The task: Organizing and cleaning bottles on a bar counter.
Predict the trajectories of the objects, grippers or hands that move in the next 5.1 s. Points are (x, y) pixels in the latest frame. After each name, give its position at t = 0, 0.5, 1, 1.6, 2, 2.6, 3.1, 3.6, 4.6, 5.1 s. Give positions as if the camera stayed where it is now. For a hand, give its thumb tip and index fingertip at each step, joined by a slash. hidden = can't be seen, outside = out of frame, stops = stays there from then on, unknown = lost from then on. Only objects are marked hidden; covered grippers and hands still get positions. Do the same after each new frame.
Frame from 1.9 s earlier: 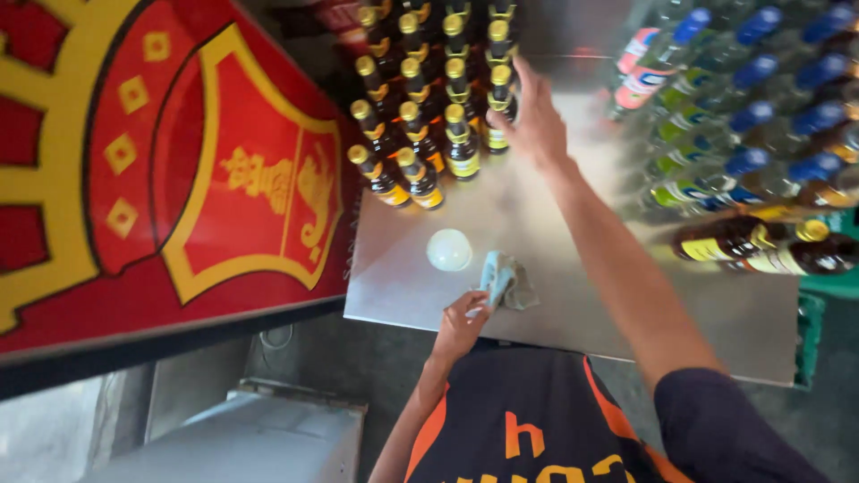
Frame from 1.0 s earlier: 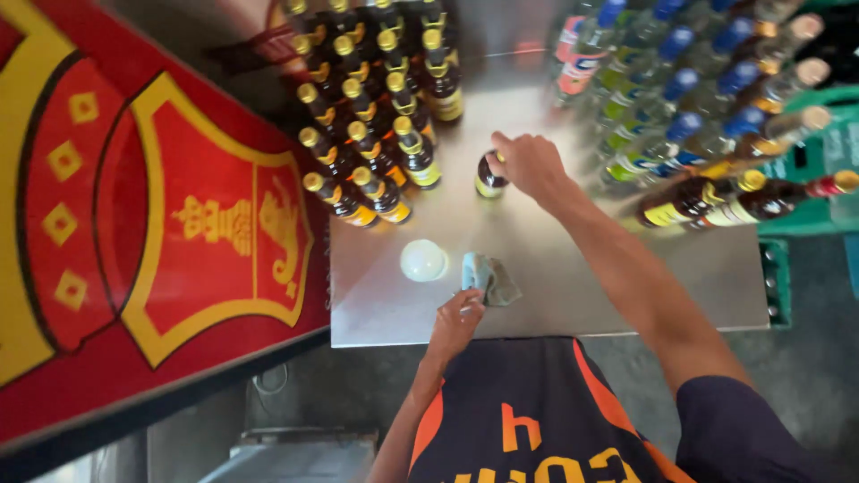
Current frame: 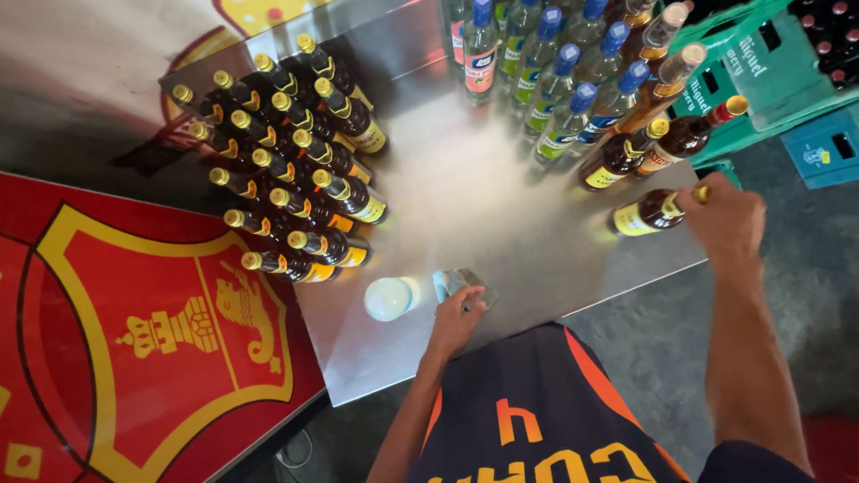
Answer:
brown bottle with yellow label: (647, 215) (674, 196) (655, 190) stops
brown bottle with yellow label: (352, 197) (352, 197) (352, 197) (345, 201) (396, 216) (575, 227) (609, 200) (571, 199) stops
brown bottle with yellow label: (330, 157) (330, 157) (330, 157) (330, 157) (330, 157) (330, 157) (330, 157) (330, 157) (326, 171) (439, 254)
left hand: (482, 304)/(480, 290) (481, 305)/(478, 290) (471, 308)/(468, 294) (423, 340)/(418, 328) (425, 334)/(423, 323) (454, 316)/(452, 305) (473, 295)/(472, 283) (404, 279)/(400, 270) (368, 322)/(360, 311) (461, 283)/(423, 252)
right hand: (681, 192)/(699, 194) (723, 172)/(740, 173) (465, 188)/(483, 154) (320, 185)/(315, 162) (392, 197)/(401, 195) (595, 201)/(605, 203) (643, 163)/(652, 170) (545, 187)/(584, 170) (315, 166)/(315, 146) (429, 231)/(447, 230)

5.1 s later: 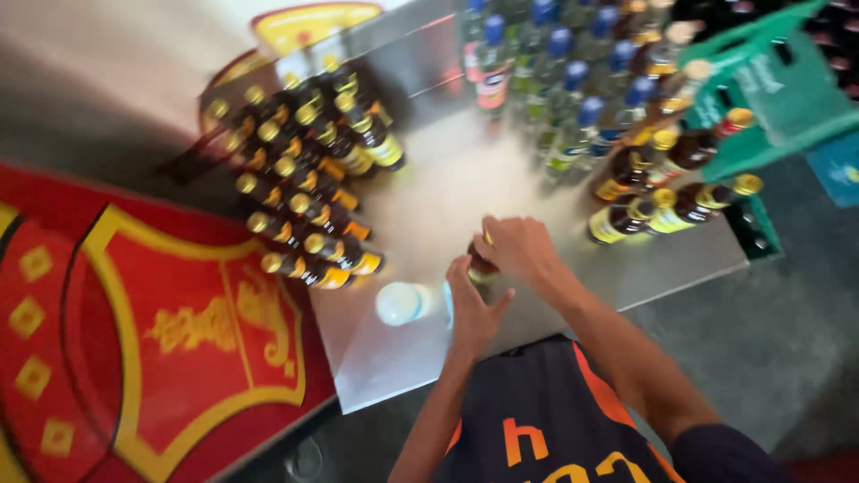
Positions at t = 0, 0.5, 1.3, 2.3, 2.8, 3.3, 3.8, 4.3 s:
brown bottle with yellow label: (483, 259) (547, 231) (572, 195) (559, 174) stops
brown bottle with yellow label: (373, 134) (373, 134) (373, 134) (354, 128) (417, 189) (524, 275) (627, 244) (644, 226)
left hand: (507, 287)/(470, 256) (564, 258)/(535, 213) (520, 306)/(514, 286) (457, 288)/(450, 275) (464, 286)/(442, 269) (526, 303)/(503, 265) (530, 301)/(526, 283) (526, 298)/(524, 283)
right hand: (476, 235)/(491, 235) (546, 213)/(562, 215) (575, 179)/(600, 168) (327, 116)/(323, 92) (397, 164)/(407, 159) (534, 250)/(550, 254) (647, 222)/(660, 230) (666, 202)/(687, 215)

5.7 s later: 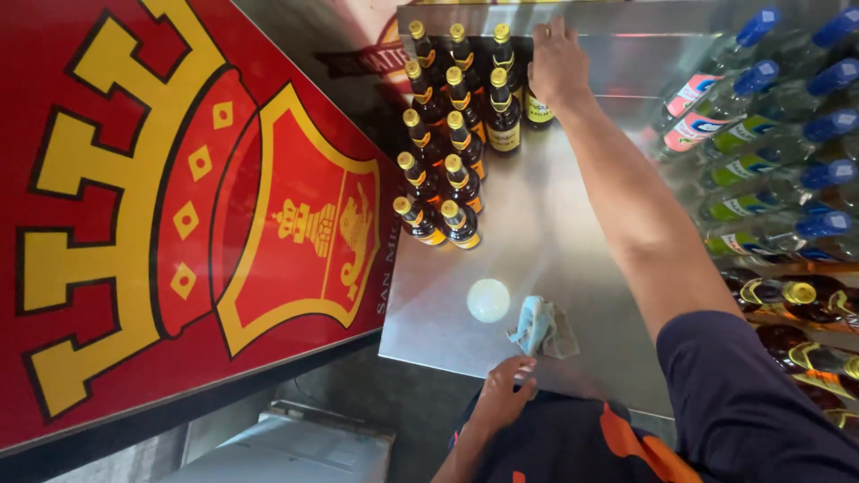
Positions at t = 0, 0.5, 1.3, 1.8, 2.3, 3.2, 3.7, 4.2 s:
brown bottle with yellow label: (540, 99) (556, 154) (616, 390) (699, 413) (715, 406) stops
brown bottle with yellow label: (502, 114) (502, 114) (502, 114) (502, 114) (502, 114) (492, 141) (506, 155) (590, 234)
left hand: (533, 381)/(531, 362) (544, 388)/(547, 369) (565, 420)/(575, 399) (559, 414)/(565, 394) (583, 425)/(589, 404) (512, 399)/(511, 381) (511, 379)/(513, 364) (543, 393)/(548, 373)
right hand: (534, 68)/(539, 31) (551, 129)/(565, 125) (615, 377)/(631, 383) (697, 400)/(712, 411) (725, 426)/(777, 433) (477, 121)/(473, 76) (499, 145)/(516, 144) (605, 206)/(625, 208)

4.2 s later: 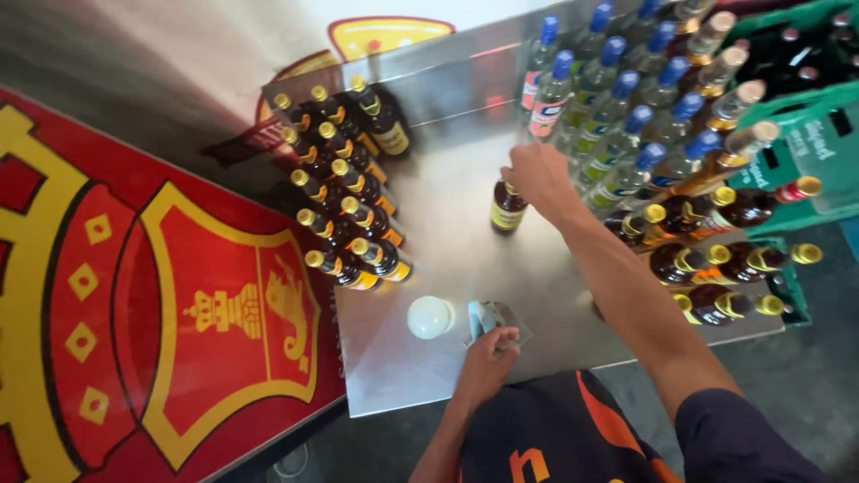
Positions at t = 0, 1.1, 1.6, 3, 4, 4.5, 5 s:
brown bottle with yellow label: (509, 204) (565, 189) stops
brown bottle with yellow label: (381, 119) (381, 119) (391, 117) (427, 142) (575, 233) (596, 229) (581, 230)
left hand: (517, 349)/(515, 331) (448, 177)/(444, 169) (391, 89)/(337, 75) (431, 109)/(415, 107) (603, 233)/(592, 221) (628, 229)/(613, 216) (599, 251)/(587, 231)
right hand: (502, 171)/(519, 167) (559, 197)/(606, 154) (500, 292)/(507, 266) (503, 281)/(505, 265) (525, 308)/(555, 276) (527, 314)/(544, 279) (510, 328)/(509, 289)

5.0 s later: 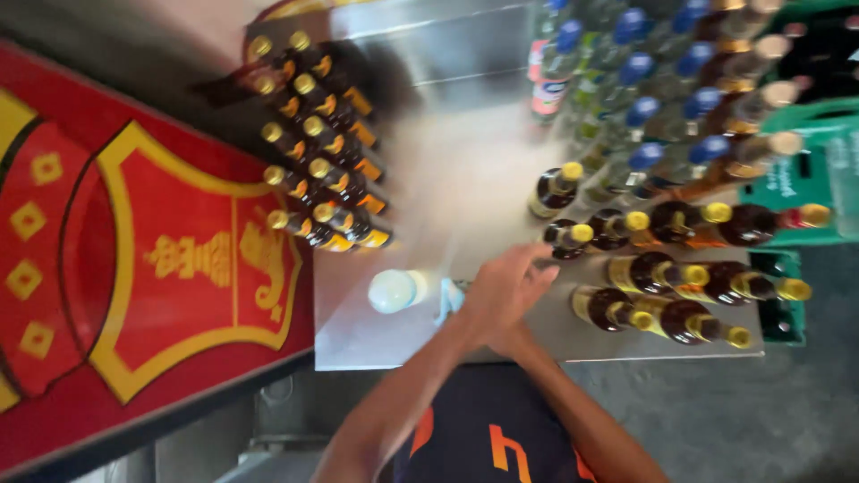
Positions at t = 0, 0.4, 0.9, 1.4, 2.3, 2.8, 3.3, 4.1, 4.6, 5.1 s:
plastic bottle with blue label: (396, 290) (396, 290) (422, 309) (431, 237) (408, 123) (442, 116) (422, 200) (497, 252) stops
blue-grey cleaning cloth: (452, 299) (452, 299) (452, 299) (452, 299) (452, 299) (452, 299) (452, 299) (452, 299) (456, 300) (447, 231)
left hand: (553, 277)/(547, 252) (389, 339)/(390, 335) (351, 300)/(336, 278) (363, 305)/(333, 275) (362, 308)/(336, 277) (361, 308)/(336, 277) (363, 308)/(337, 278) (362, 271)/(307, 249) (365, 269)/(307, 249) (372, 287)/(351, 267)
right hand: (466, 331)/(472, 290) (389, 325)/(409, 269) (401, 288)/(418, 280) (407, 214)/(418, 226) (380, 97)/(394, 109) (418, 88)/(435, 111) (398, 194)/(425, 180) (463, 251)/(513, 247) (434, 314)/(458, 299) (409, 240)/(433, 224)

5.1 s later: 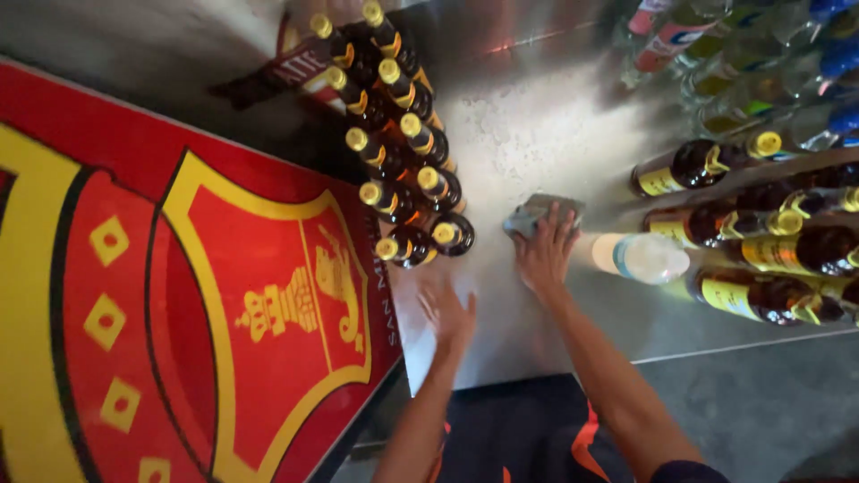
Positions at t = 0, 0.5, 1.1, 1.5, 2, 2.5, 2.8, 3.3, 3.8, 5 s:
plastic bottle with blue label: (636, 256) (636, 256) (640, 251) (666, 310) (729, 328) stops
blue-grey cleaning cloth: (544, 217) (551, 192) (564, 205) (567, 217) (569, 218) (553, 166) (556, 110) (578, 17) outside outside
left hand: (472, 294)/(443, 273) (543, 223)/(540, 195) (569, 245)/(574, 216) (565, 256)/(571, 229) (567, 260)/(568, 236) (566, 214)/(553, 173) (553, 150)/(528, 120) (575, 162)/(540, 119) (592, 151)/(538, 117) (582, 156)/(543, 120)
right hand: (516, 237)/(541, 215) (532, 258)/(544, 226) (620, 241)/(651, 230) (654, 291)/(685, 292) (711, 298)/(786, 320) (557, 212)/(563, 192) (536, 132)/(559, 98) (600, 16)/(586, 18) outside outside

